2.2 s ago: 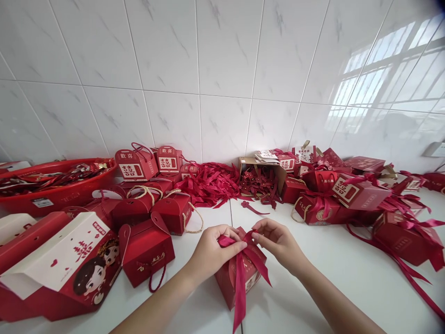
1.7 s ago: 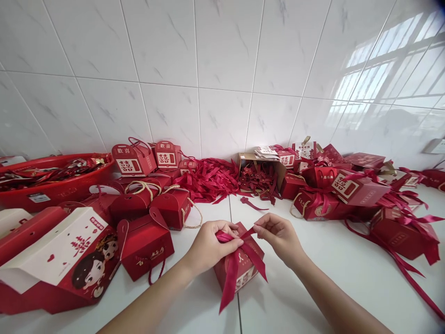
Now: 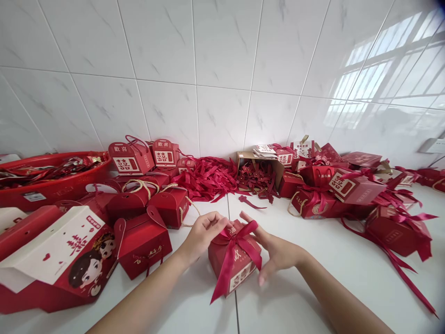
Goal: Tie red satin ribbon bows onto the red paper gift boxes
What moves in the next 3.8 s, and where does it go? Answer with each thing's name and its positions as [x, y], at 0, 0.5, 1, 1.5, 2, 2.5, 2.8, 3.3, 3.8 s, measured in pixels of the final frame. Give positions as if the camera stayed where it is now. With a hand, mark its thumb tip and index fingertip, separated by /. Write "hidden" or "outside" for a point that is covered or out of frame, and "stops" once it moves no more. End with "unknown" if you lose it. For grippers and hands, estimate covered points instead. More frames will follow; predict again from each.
red gift box with satin bow: [235, 260] [256, 213] [319, 182] [312, 170] [296, 173] stops
red gift box with rope handles: [171, 206] [171, 206] [171, 206] [171, 206] [171, 206] [171, 206] [169, 208] [211, 216] [226, 229]
left hand: [230, 220]/[229, 230] [217, 212]/[222, 216] [222, 216]/[224, 221] [224, 218]/[225, 222] [225, 220]/[226, 222] [238, 250]/[232, 255] [241, 269]/[231, 269] [236, 255]/[237, 248] [211, 209]/[218, 214]
right hand: [266, 292]/[241, 215] [264, 226]/[267, 196] [314, 179]/[331, 175] [305, 169]/[323, 157] [296, 160]/[310, 151] [214, 190]/[215, 185] [199, 207]/[200, 214] [239, 215]/[237, 217] [253, 193]/[256, 196]

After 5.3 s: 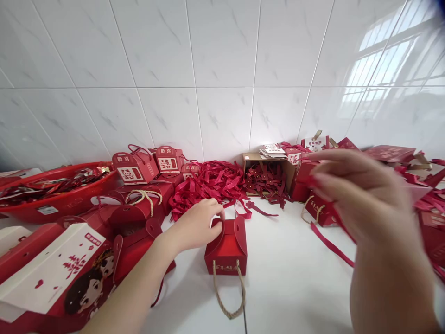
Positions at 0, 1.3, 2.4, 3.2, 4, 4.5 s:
red gift box with rope handles: [227, 248] [222, 251] [231, 248] [249, 258] stops
red satin ribbon: [330, 241] [276, 257] [271, 213] [247, 254] stops
left hand: [220, 222]/[225, 224] [230, 223]/[233, 229] [225, 218]/[221, 227] [231, 225]/[234, 225] [230, 230]/[234, 231] [234, 229]/[233, 233]
right hand: [296, 192]/[290, 176] [240, 221]/[240, 224] [326, 165]/[311, 190] [231, 230]/[248, 235] [240, 233]/[251, 236] [237, 230]/[246, 236]

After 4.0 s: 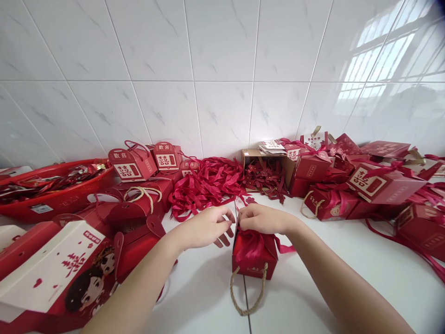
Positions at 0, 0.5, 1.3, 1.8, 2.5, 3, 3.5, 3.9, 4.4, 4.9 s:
red gift box with rope handles: [254, 250] [254, 252] [253, 252] [255, 253] [253, 265] [255, 272] stops
red satin ribbon: [252, 245] [251, 246] [251, 246] [235, 223] [274, 251] [274, 246] [269, 251] [255, 245] [256, 241] [259, 240]
left hand: [233, 225]/[237, 225] [236, 224]/[235, 228] [230, 226]/[230, 229] [184, 217]/[182, 217] [247, 233]/[232, 236] [242, 238]/[230, 246] [237, 245]/[221, 253] [223, 241]/[218, 249] [223, 269]/[226, 260] [194, 199]/[207, 194]
right hand: [242, 227]/[253, 230] [239, 224]/[248, 231] [238, 225]/[248, 230] [256, 195]/[257, 202] [270, 245]/[278, 248] [272, 244]/[281, 245] [282, 247]/[283, 258] [283, 249]/[285, 258] [283, 283]/[268, 255] [310, 210]/[307, 209]

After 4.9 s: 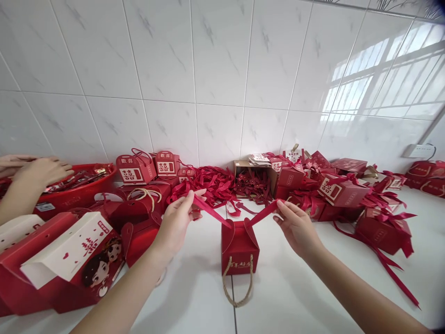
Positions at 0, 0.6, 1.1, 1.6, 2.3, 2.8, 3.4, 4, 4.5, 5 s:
red satin ribbon: [242, 223] [254, 214] [253, 214] [243, 181] [231, 198] [236, 225] [237, 233] [237, 235] [237, 239] [253, 225]
left hand: [197, 192]/[205, 192] [228, 167]/[229, 164] [231, 166]/[231, 164] [239, 170]/[231, 156] [228, 184]/[229, 172] [181, 210]/[198, 202] [222, 233]/[220, 227] [228, 237]/[217, 240] [225, 241]/[205, 246] [249, 238]/[241, 236]
right hand: [279, 203]/[278, 203] [266, 172]/[267, 171] [265, 167]/[261, 169] [252, 169]/[252, 173] [250, 198]/[235, 197] [295, 221]/[290, 225] [258, 230]/[259, 238] [253, 234]/[264, 244] [258, 238]/[268, 246] [266, 222]/[263, 228]

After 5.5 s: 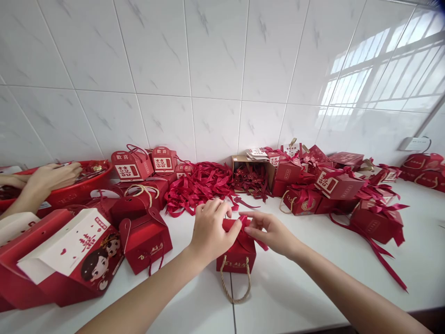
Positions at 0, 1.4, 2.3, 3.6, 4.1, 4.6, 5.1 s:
red gift box with rope handles: [236, 249] [236, 251] [235, 250] [231, 252] [229, 267] stops
red satin ribbon: [243, 224] [231, 229] [235, 225] [234, 227] [234, 244] [232, 244] [225, 249]
left hand: [235, 219]/[230, 221] [235, 224]/[230, 236] [236, 230]/[235, 227] [233, 230]/[232, 231] [230, 236]/[231, 238] [227, 239]/[230, 240] [223, 243]/[227, 242]
right hand: [243, 227]/[240, 225] [235, 231]/[235, 232] [236, 222]/[242, 224] [237, 223]/[234, 235] [247, 244]/[242, 240] [249, 255]/[244, 241] [240, 244]/[225, 236]

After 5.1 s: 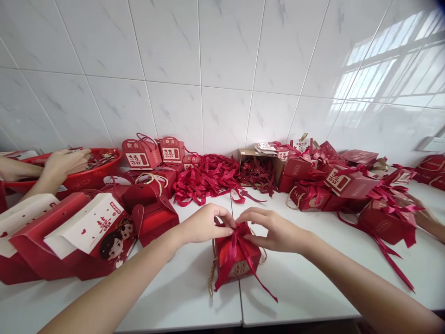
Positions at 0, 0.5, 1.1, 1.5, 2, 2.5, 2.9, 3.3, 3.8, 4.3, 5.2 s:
left hand: [232, 232]/[236, 231] [228, 227]/[233, 220] [232, 230]/[229, 228] [232, 239]/[229, 231] [234, 235]/[228, 230] [230, 235]/[228, 231] [227, 235]/[228, 228] [228, 234]/[227, 230] [229, 240]/[228, 237] [234, 242]/[226, 234] [237, 226]/[231, 232]
right hand: [249, 234]/[235, 226] [247, 245]/[230, 246] [245, 246]/[230, 246] [243, 248]/[230, 247] [244, 247]/[230, 246] [243, 248]/[230, 246] [244, 248]/[229, 246] [243, 248]/[229, 246] [244, 249]/[229, 247] [244, 249]/[230, 248] [249, 233]/[240, 229]

